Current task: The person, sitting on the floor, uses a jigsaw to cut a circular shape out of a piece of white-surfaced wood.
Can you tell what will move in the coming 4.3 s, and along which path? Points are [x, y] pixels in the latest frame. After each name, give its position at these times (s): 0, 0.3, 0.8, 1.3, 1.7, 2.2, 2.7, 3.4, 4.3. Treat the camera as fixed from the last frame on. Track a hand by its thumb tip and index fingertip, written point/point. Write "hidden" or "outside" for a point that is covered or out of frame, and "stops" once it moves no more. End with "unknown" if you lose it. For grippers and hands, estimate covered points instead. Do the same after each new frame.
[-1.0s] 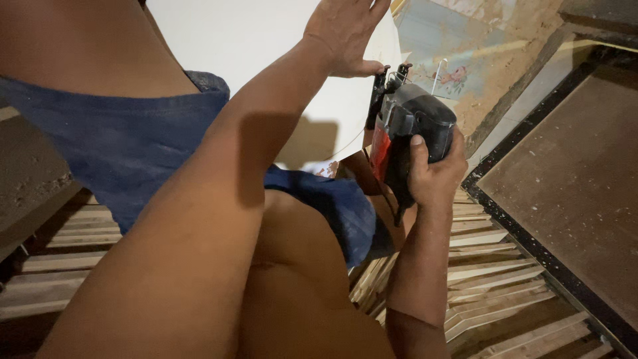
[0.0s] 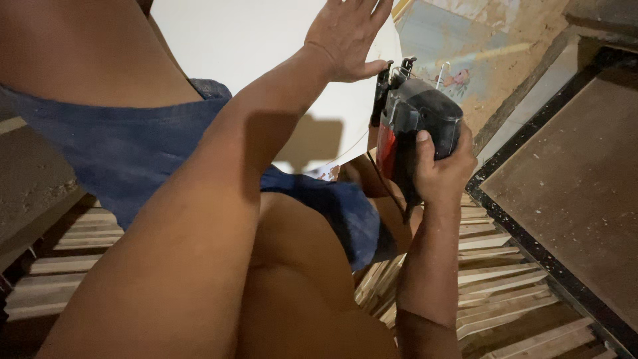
black and red electric jigsaw: [416, 128] [418, 124] [421, 116] [423, 112] [425, 107] [427, 101] [429, 95] [431, 84] [429, 93]
left hand: [388, 65]/outside [389, 60]/outside [391, 55]/outside [390, 49]/outside [391, 44]/outside [390, 39]/outside [389, 35]/outside [388, 26]/outside [383, 7]/outside
right hand: [426, 134]/[450, 118] [427, 130]/[452, 113] [431, 123]/[456, 105] [434, 117]/[460, 94] [436, 112]/[462, 89] [438, 106]/[465, 81] [439, 100]/[465, 74] [441, 91]/[467, 62] [441, 98]/[469, 69]

